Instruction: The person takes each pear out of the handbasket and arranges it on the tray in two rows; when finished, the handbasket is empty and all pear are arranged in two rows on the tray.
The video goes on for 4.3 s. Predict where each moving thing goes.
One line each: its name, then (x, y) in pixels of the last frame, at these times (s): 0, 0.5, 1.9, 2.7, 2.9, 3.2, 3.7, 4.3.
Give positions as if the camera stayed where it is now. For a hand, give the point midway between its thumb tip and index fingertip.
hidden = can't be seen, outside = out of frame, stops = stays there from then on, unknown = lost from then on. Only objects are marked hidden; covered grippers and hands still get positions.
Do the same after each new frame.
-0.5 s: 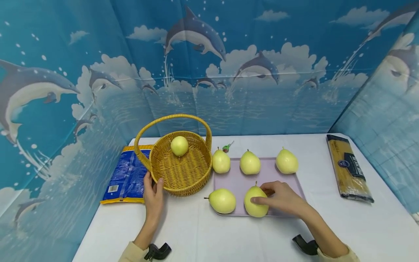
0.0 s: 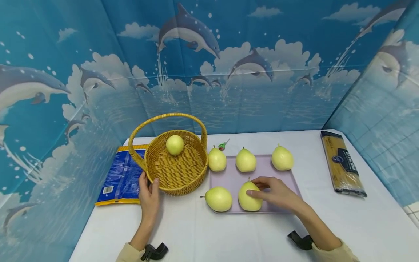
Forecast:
right hand: (255, 188) (254, 191) (259, 192) (260, 177) (251, 173) (228, 169) (200, 157) (183, 140)

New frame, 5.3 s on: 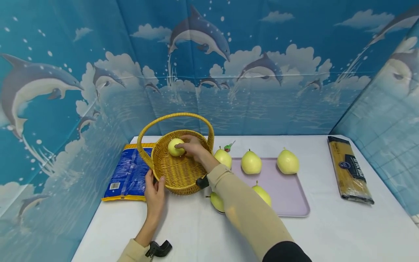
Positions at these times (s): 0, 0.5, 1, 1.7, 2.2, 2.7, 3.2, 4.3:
yellow-green pear: (176, 147) (167, 158) (167, 162) (188, 161) (228, 167) (276, 184) (295, 195) (299, 196)
right hand: (184, 142) (172, 153) (173, 157) (193, 156) (235, 162) (284, 179) (303, 189) (304, 193)

